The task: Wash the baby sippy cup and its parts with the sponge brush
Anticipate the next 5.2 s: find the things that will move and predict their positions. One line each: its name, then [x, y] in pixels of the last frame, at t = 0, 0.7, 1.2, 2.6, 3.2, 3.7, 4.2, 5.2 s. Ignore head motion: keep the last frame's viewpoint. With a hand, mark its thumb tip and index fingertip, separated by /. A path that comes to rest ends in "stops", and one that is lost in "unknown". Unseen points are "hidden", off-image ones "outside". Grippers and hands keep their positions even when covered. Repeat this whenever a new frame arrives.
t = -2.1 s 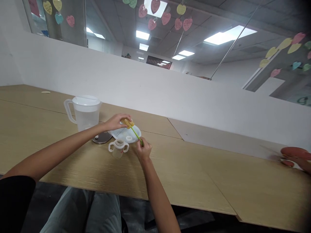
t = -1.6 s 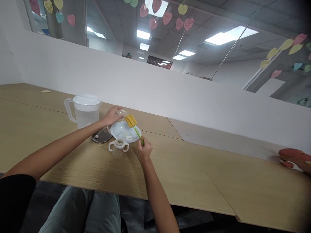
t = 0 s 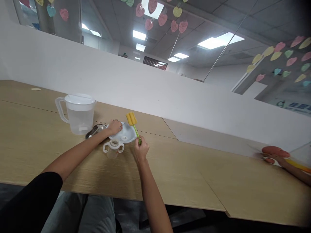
yellow sponge brush with green handle: [134, 125] [126, 130] [125, 131] stops
clear silicone spout: [120, 129] [109, 118] [108, 121] [110, 125] [109, 127] stops
left hand: [120, 129]/[121, 130] [112, 121]/[110, 122] [111, 123]/[109, 122] [115, 128]/[116, 125] [113, 125]/[112, 134] [110, 124]/[112, 134] [115, 127]/[114, 125] [111, 125]/[112, 123]
right hand: [139, 138]/[137, 137] [134, 142]/[132, 141] [135, 143]/[133, 142] stops

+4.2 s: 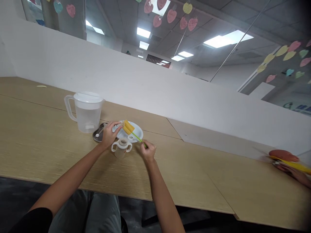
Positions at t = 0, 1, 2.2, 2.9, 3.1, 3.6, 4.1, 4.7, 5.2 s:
yellow sponge brush with green handle: [133, 132] [131, 133] [136, 130] [136, 130] [136, 130] [141, 126] [140, 127] [130, 131] [129, 134]
clear silicone spout: [119, 126] [118, 125] [107, 130] [108, 133] [108, 133] hidden hidden hidden hidden
white screw collar ring: [130, 137] [130, 137] [130, 137] [130, 137] [130, 137] [130, 137] [128, 136] [120, 123] [121, 126]
left hand: [122, 126]/[121, 124] [118, 124]/[118, 122] [107, 133]/[108, 132] [108, 136]/[108, 134] [108, 135]/[109, 132] [114, 129]/[117, 128] [130, 140]/[129, 138] [119, 125]/[118, 122] [119, 127]/[120, 122]
right hand: [143, 143]/[140, 142] [143, 144]/[140, 143] [145, 142]/[142, 144] [145, 142]/[143, 143] [144, 142]/[142, 143] [147, 137]/[146, 137] [147, 138]/[145, 137] [140, 141]/[138, 143] [139, 142]/[138, 146]

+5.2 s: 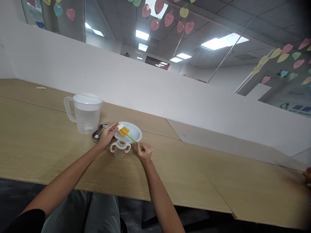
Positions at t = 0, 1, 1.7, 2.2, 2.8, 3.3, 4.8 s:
left hand: [118, 128]/[119, 123] [119, 131]/[120, 127] [121, 135]/[119, 127] [121, 133]/[121, 130] [122, 136]/[119, 128] [121, 137]/[120, 129] [117, 130]/[118, 135]
right hand: [137, 143]/[137, 146] [137, 143]/[138, 149] [139, 139]/[140, 140] [138, 140]/[140, 141] [135, 141]/[139, 144] stops

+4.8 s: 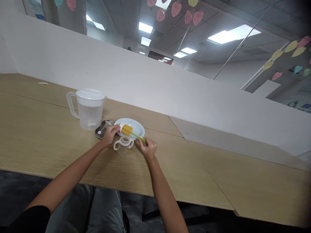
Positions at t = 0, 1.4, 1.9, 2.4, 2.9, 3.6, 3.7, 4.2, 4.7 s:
left hand: [120, 126]/[120, 131] [118, 124]/[120, 125] [118, 123]/[122, 122] [120, 127]/[123, 122] [124, 131]/[127, 125] [124, 131]/[126, 125] [124, 131]/[126, 125] [124, 131]/[125, 125] [124, 131]/[122, 126]

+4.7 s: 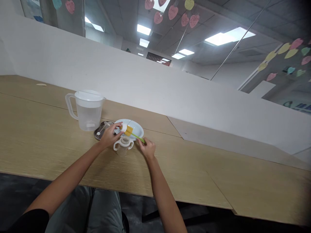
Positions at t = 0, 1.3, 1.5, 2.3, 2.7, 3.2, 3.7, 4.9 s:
white screw collar ring: [124, 127] [124, 128] [124, 128] [123, 127] [111, 121] [109, 129] stops
left hand: [123, 132]/[122, 127] [123, 132]/[121, 131] [123, 132]/[121, 129] [122, 131]/[119, 129] [109, 122]/[110, 119] [110, 130]/[112, 126] [113, 132]/[113, 125] [109, 133]/[109, 130]

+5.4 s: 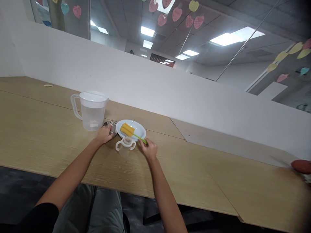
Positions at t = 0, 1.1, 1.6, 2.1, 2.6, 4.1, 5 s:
left hand: [112, 133]/[111, 131] [111, 130]/[110, 130] [111, 131]/[110, 130] [111, 131]/[110, 130] [111, 131]/[111, 130] [130, 146]/[131, 135] [131, 147]/[131, 137]

